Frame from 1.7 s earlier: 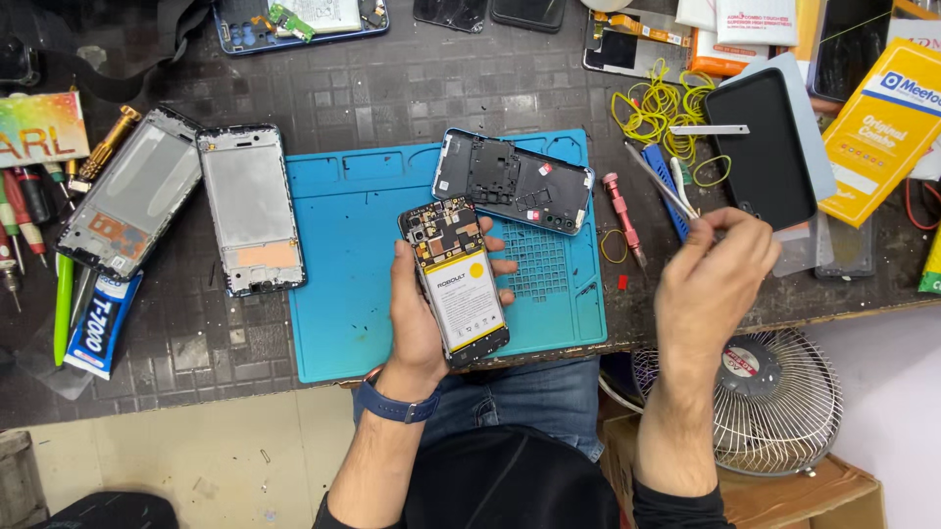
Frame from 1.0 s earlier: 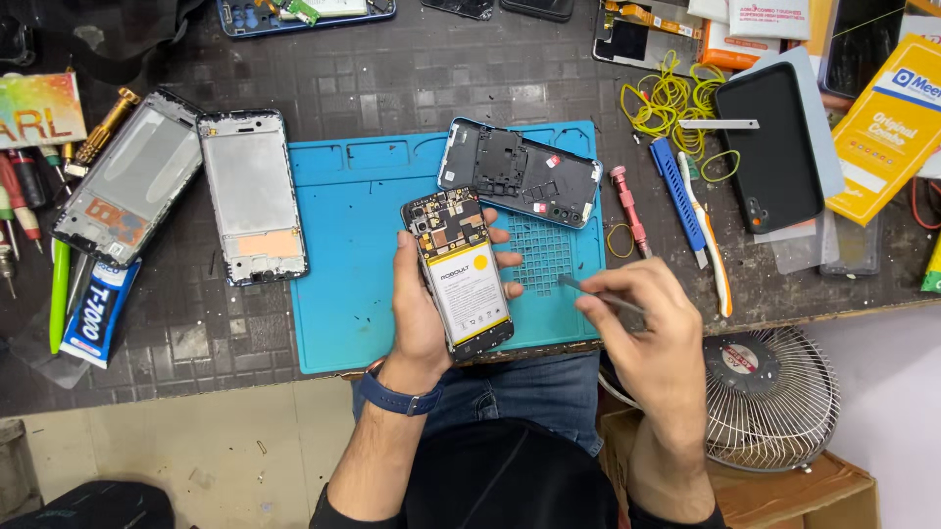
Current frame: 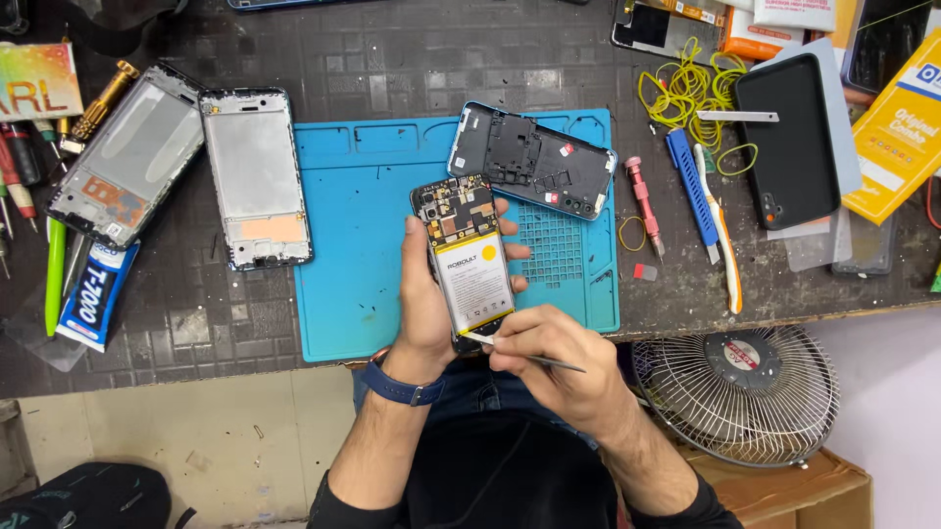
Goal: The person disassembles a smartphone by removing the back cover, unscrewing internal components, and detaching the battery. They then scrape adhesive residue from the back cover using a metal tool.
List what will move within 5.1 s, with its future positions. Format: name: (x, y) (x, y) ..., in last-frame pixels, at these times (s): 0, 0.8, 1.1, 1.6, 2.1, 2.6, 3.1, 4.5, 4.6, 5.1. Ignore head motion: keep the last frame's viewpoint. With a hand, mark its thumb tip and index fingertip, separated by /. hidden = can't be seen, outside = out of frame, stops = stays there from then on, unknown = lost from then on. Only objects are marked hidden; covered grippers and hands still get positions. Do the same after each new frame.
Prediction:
smartphone midframe with circuit board: (465, 263) (455, 258) (457, 257) (454, 252) (461, 265) (487, 226) (473, 225) (467, 277) stops
white phone battery with yellow edges: (475, 282) (466, 274) (468, 274) (468, 266) (475, 281) (489, 281) (503, 280) (701, 238) stops
metal tweezers: (525, 354) (518, 392) (520, 340) (507, 398) (545, 391) (571, 299) (553, 303) (570, 313) (514, 312) (475, 290)
left hand: (407, 216)/(498, 202) (389, 217)/(476, 197) (391, 216)/(481, 194) (382, 211)/(471, 190) (394, 229)/(478, 204) (496, 220)/(491, 208) (458, 209)/(494, 214) (412, 225)/(503, 215) (415, 228)/(498, 218) (430, 228)/(492, 233)
right hand: (492, 357)/(505, 345) (479, 383)/(497, 373) (486, 350)/(497, 330) (474, 370)/(495, 383) (492, 368)/(520, 366) (527, 312)/(544, 305) (503, 316)/(528, 298) (542, 276)/(553, 263) (496, 281)/(502, 260) (476, 275)/(483, 255)

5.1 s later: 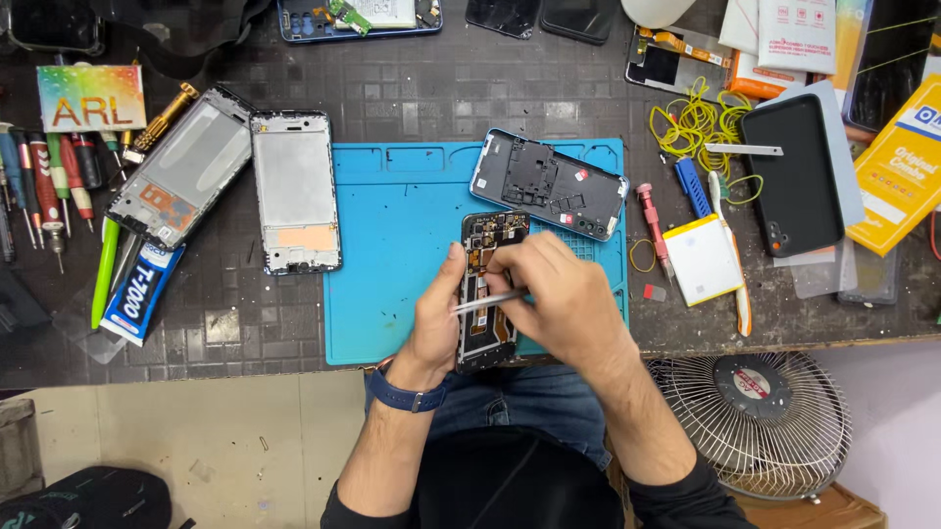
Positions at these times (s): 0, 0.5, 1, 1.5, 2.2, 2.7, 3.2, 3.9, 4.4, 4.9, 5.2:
smartphone midframe with circuit board: (488, 291) (481, 290) (486, 280) (524, 274) (595, 284) (658, 289) (642, 319) (628, 322) (589, 307) (511, 290) (484, 272)
phone display panel with orange flex cable: hidden hidden hidden (464, 283) (466, 288) (457, 290) (389, 141) (514, 1) (526, 27) stops
metal tweezers: (493, 300) (523, 359) hidden hidden hidden hidden hidden hidden (699, 392) (619, 319) (610, 329)
left hand: (451, 243)/(509, 249) (438, 240)/(504, 230) (446, 250)/(492, 223) (436, 236)/(505, 225) (422, 247)/(467, 219) (410, 244)/(454, 206) (354, 108)/(377, 101) outside outside (519, 289)/(486, 257) (482, 266)/(460, 243)
right hand: (493, 287)/(501, 267) (514, 336)/(522, 321) (503, 365)/(534, 307) (545, 324)/(563, 302) (604, 338)/(627, 338) (653, 341)/(675, 359) (639, 351)/(667, 364) (631, 361)/(659, 370) (650, 372)/(657, 351) (583, 324)/(567, 317) (591, 346)/(582, 322)

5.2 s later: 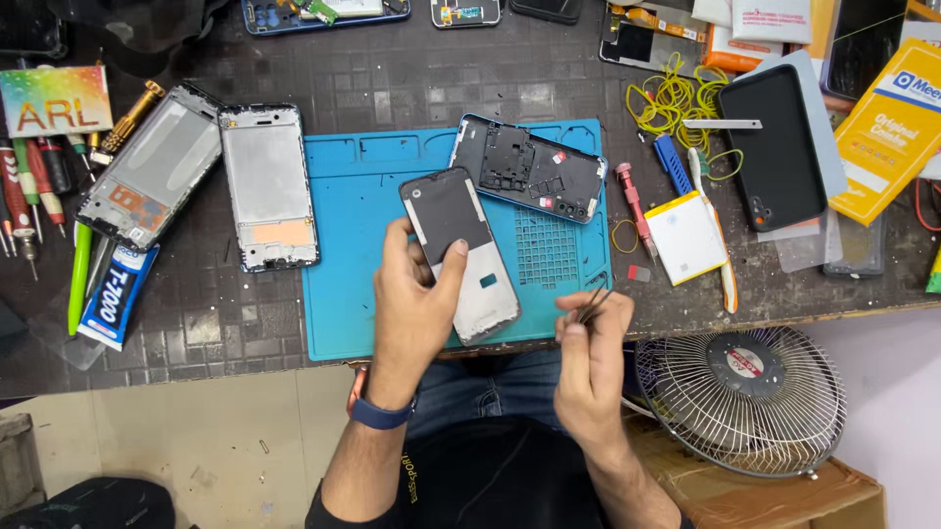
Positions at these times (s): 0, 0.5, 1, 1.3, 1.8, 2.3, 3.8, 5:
smartphone midframe with circuit board: (460, 256) (456, 266) (443, 279) (450, 274) stops
metal tweezers: (588, 309) (570, 285) (598, 338) (577, 319) (565, 350) (552, 363) (539, 326) (529, 347)
left hand: (458, 249)/(435, 227) (460, 256)/(440, 235) (443, 265)/(424, 247) (451, 259)/(431, 243) (451, 261)/(430, 245) (450, 263)/(429, 247) (449, 260)/(428, 244) (459, 265)/(437, 245)
right hand: (570, 326)/(560, 302) (577, 310)/(556, 291) (555, 318)/(545, 292) (539, 302)/(537, 287) (526, 337)/(538, 327) (515, 342)/(526, 334) (502, 307)/(508, 297) (499, 318)/(503, 308)

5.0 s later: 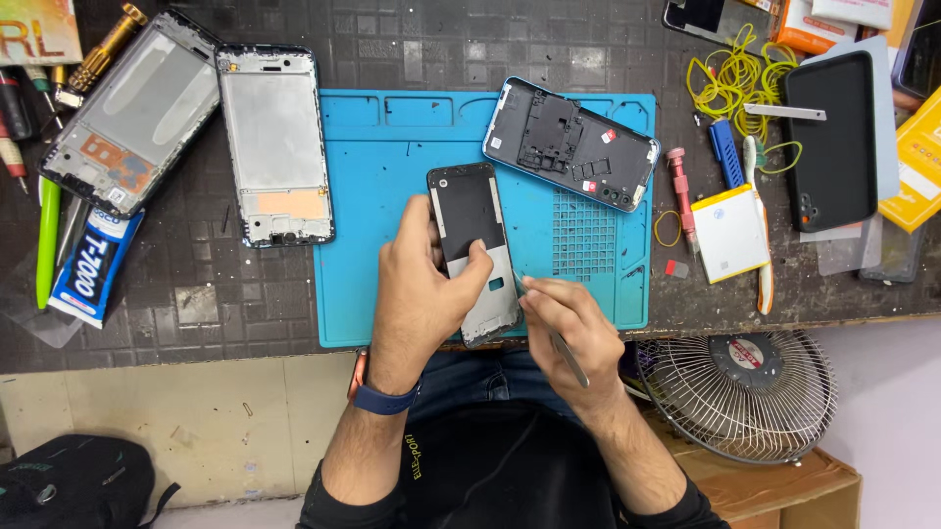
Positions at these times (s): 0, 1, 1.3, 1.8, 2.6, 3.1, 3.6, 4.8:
smartphone midframe with circuit board: (473, 253) (473, 251) (471, 250) (474, 253) (474, 253) (475, 253) (475, 255) (491, 286)
metal tweezers: (556, 335) (556, 351) (544, 339) (546, 341) (544, 298) (549, 304) (552, 260) (579, 299)
left hand: (482, 241)/(457, 216) (479, 238)/(458, 214) (477, 238)/(455, 213) (480, 241)/(456, 218) (480, 240)/(453, 221) (482, 240)/(457, 222) (481, 243)/(455, 225) (495, 268)/(469, 263)
right hand: (521, 301)/(531, 292) (528, 308)/(534, 305) (523, 301)/(525, 293) (525, 299)/(526, 290) (521, 274)/(523, 265) (519, 260)/(522, 255) (522, 245)/(522, 239) (542, 277)/(555, 270)

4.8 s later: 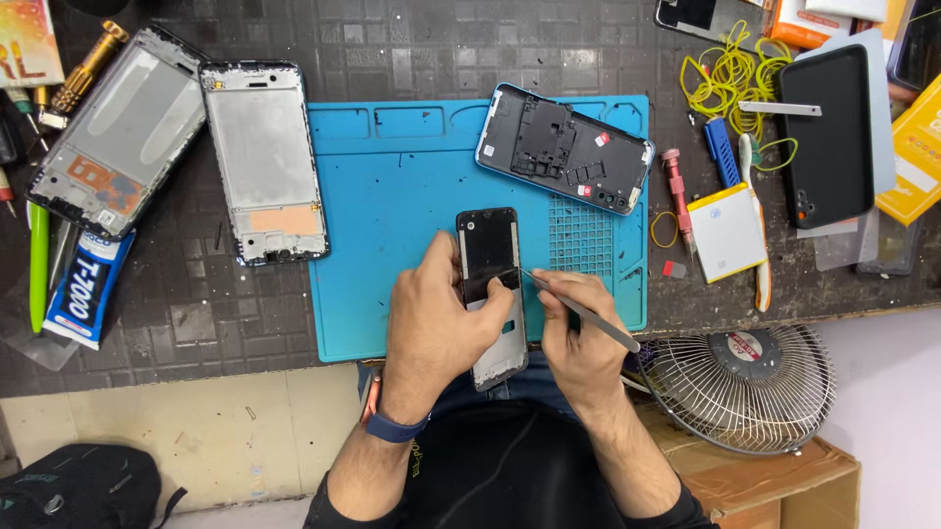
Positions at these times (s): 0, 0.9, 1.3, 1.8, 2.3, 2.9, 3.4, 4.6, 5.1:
metal tweezers: (581, 310) (563, 304) (565, 300) (578, 303) (567, 309) (564, 313) (553, 309) (567, 273) (563, 240)
right hand: (543, 288)/(556, 282) (531, 276)/(538, 271) (529, 269)/(539, 264) (540, 273)/(553, 271) (528, 278)/(541, 273) (528, 276)/(538, 274) (523, 276)/(534, 274) (530, 248)/(536, 240) (530, 231)/(533, 227)

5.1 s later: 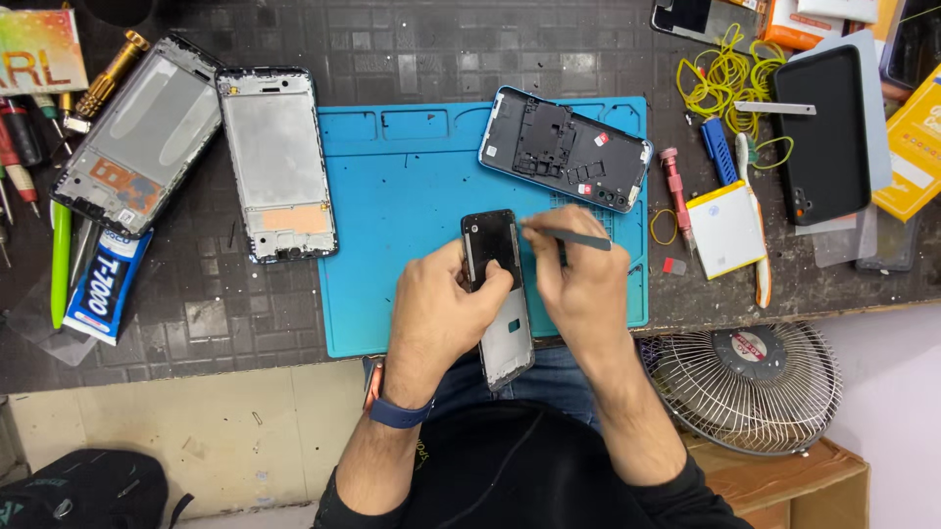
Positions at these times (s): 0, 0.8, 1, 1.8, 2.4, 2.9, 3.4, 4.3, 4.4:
smartphone midframe with circuit board: (498, 298) (500, 294) (497, 294) (446, 313) (437, 307) (435, 313) (438, 314) stops
metal tweezers: (563, 234) (586, 334) (583, 335) (594, 332) (584, 356) (583, 357) (568, 364) (574, 357) (573, 356)
left hand: (497, 267)/(488, 274) (498, 256)/(496, 261) (495, 257)/(493, 262) (473, 309)/(448, 271) (456, 290)/(436, 257) (454, 296)/(436, 264) (459, 294)/(444, 265) stops
right hand: (530, 226)/(533, 221) (550, 352)/(553, 349) (546, 353)/(546, 355) (555, 316)/(564, 307) (550, 327)/(560, 322) (543, 326)/(557, 320) (532, 325)/(543, 317) (529, 317)/(551, 316) (530, 318)/(550, 317)

